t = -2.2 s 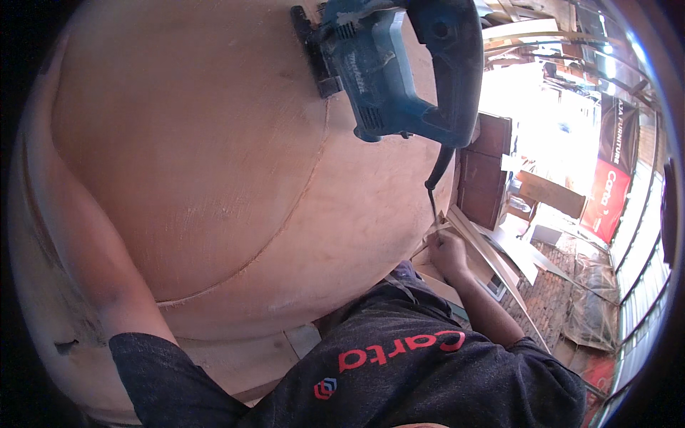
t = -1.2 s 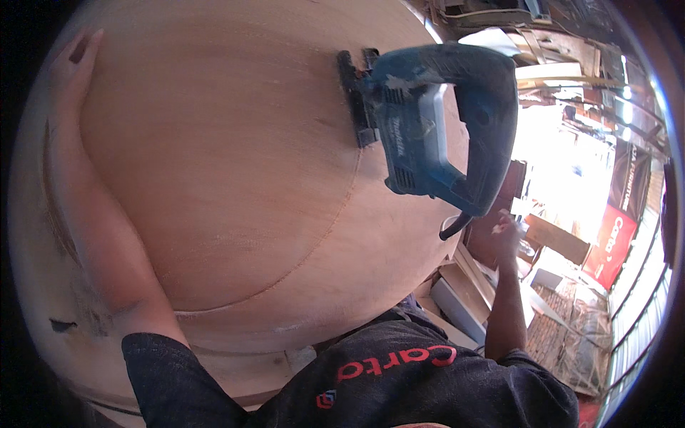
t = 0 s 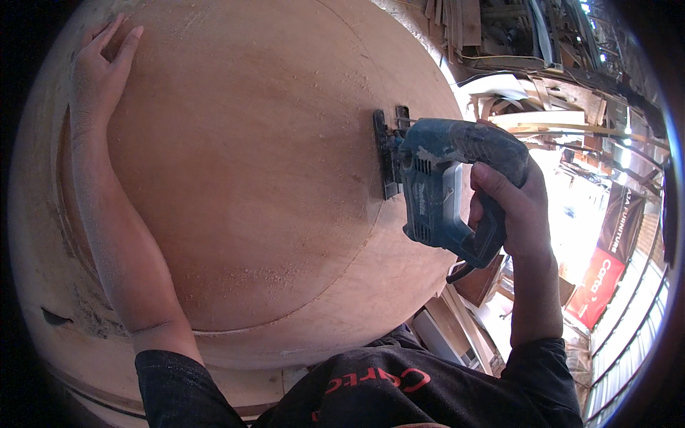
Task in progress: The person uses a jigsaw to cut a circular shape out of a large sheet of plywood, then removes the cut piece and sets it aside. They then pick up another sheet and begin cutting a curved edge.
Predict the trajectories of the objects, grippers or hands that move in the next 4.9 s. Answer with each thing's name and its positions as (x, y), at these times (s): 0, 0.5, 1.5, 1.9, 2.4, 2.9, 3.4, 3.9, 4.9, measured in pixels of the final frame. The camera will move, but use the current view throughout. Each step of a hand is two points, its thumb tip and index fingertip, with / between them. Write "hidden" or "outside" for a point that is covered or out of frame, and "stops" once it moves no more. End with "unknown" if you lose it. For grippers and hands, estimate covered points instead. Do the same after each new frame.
blue Makita jigsaw: (449, 184) (448, 181) (447, 190) (451, 201) (447, 193) (446, 189) (446, 186) (447, 180) (451, 170)
left hand: (137, 33)/(121, 17) (139, 38)/(123, 22) (172, 29)/(155, 12) outside outside outside outside outside (213, 3)/outside
right hand: (478, 167)/(480, 134) (475, 164)/(478, 133) (477, 173)/(469, 159) (488, 180)/(482, 177) (480, 174)/(477, 174) (480, 170)/(477, 174) (485, 163)/(483, 166) (483, 157)/(481, 159) (482, 147)/(479, 134)

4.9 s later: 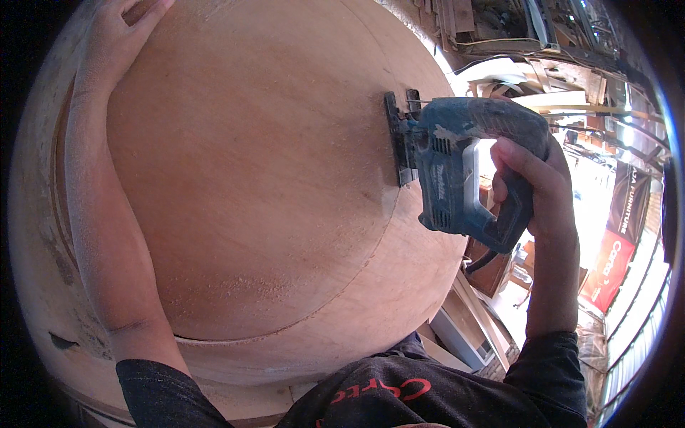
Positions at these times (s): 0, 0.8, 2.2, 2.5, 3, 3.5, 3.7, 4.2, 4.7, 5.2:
blue Makita jigsaw: (467, 166) (466, 151) (460, 128) (460, 118) (458, 110) (467, 119) (457, 124) (460, 121) (459, 119) (456, 116)
left hand: (170, 3)/outside (162, 6)/outside (156, 14)/outside (153, 14)/outside (158, 17)/outside (186, 7)/outside outside outside outside outside
right hand: (504, 137)/(496, 120) (502, 120)/(498, 119) (498, 95)/(494, 89) (498, 85)/(493, 82) (493, 77)/(490, 75) (484, 90)/(482, 87) (484, 90)/(483, 91) (488, 91)/(489, 97) (491, 84)/(491, 92) (488, 84)/(491, 87)

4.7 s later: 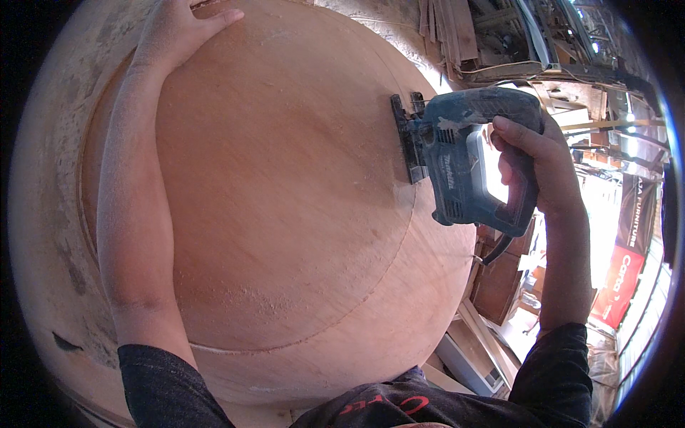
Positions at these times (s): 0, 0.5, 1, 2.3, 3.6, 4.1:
left hand: (238, 12)/outside (233, 19)/outside (228, 24)/(208, 6) (236, 34)/(206, 8) (237, 50)/(202, 24) (241, 56)/(206, 29)

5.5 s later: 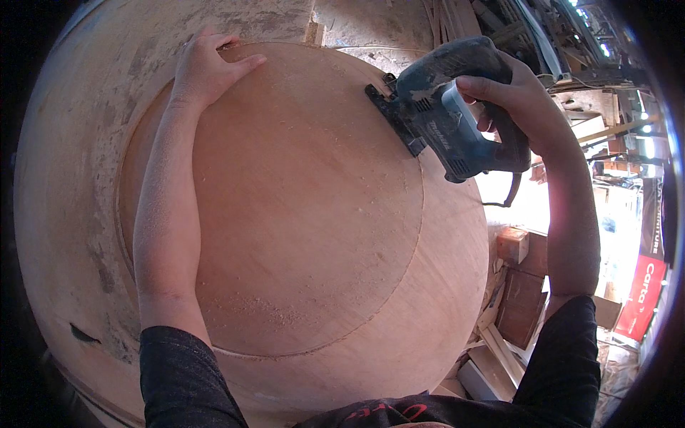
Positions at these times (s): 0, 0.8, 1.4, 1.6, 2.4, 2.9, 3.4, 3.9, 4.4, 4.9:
blue Makita jigsaw: (452, 109) (454, 109) (455, 108) (439, 115) stops
large rounded plywood sheet: (306, 230) (306, 230) (306, 230) (306, 230) (312, 245) (314, 269) (312, 276) (271, 306) (251, 273) (245, 274)
left hand: (259, 59)/(233, 40) (257, 57)/(233, 38) (256, 57)/(232, 36) (252, 60)/(228, 41) (214, 83)/(184, 49) outside (380, 426)/outside outside (197, 339)/(148, 339) (174, 315)/(139, 310)
right hand: (464, 86)/(466, 80) (473, 91)/(471, 80) (482, 92)/(477, 83) (534, 110)/(524, 97) (472, 284)/(465, 284) (467, 281)/(453, 279) (447, 285)/(426, 284) (402, 340)/(386, 338) (387, 366)/(381, 370) (437, 319)/(432, 318)

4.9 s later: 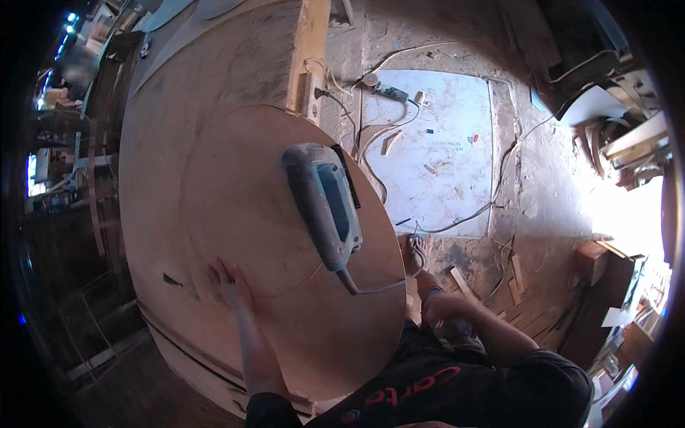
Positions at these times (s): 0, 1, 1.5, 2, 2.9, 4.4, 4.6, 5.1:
blue Makita jigsaw: (324, 203) (324, 203) (322, 205) (298, 209) (289, 209) (303, 214) stops
large rounded plywood sheet: (294, 251) (310, 245) stops
left hand: (233, 265)/(215, 261) (214, 156)/(195, 161) (217, 151)/(195, 154) (215, 151)/(196, 153) (211, 156)/(204, 166) (215, 167)/(206, 176) (215, 168)/(205, 177) (221, 170)/(199, 172)
right hand: (424, 322)/(425, 320) (419, 216)/(417, 211) (395, 180)/(417, 152) (342, 171)/(372, 159) (344, 165)/(360, 167) (345, 168)/(366, 147) stops

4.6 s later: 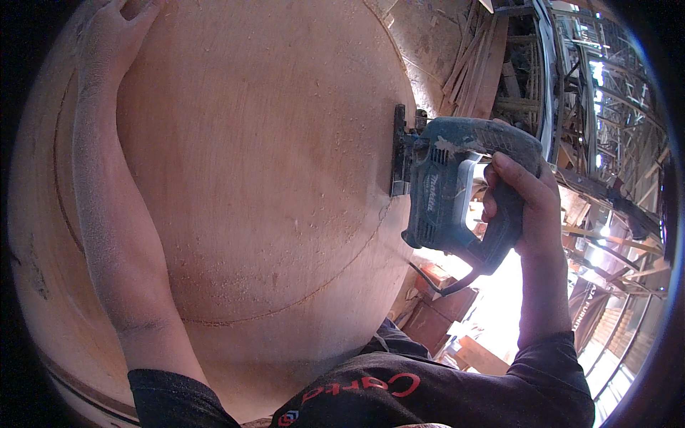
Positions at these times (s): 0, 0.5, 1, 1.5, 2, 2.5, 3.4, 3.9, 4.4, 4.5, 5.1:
blue Makita jigsaw: (464, 187) (464, 184) (463, 181) (464, 179) (461, 174) (461, 170) (460, 162) (460, 159) (459, 155) (458, 154) (459, 150)
left hand: outside/(131, 4) (165, 6)/outside (166, 14)/(122, 5) (165, 20)/(123, 9) (166, 25)/(123, 14) (168, 27)/(122, 18) (170, 34)/(125, 19) (174, 36)/(126, 23) (173, 37)/(127, 25) (173, 37)/(126, 26) (167, 39)/(123, 25)
right hand: (501, 157)/(495, 147) (498, 154)/(494, 142) (495, 154)/(489, 133) (495, 152)/(488, 127) (492, 149)/(486, 122) (491, 146)/(483, 123) (490, 136)/(485, 123) (490, 133)/(488, 127) (488, 129)/(486, 128) (487, 128)/(485, 127) (488, 123)/(486, 116)

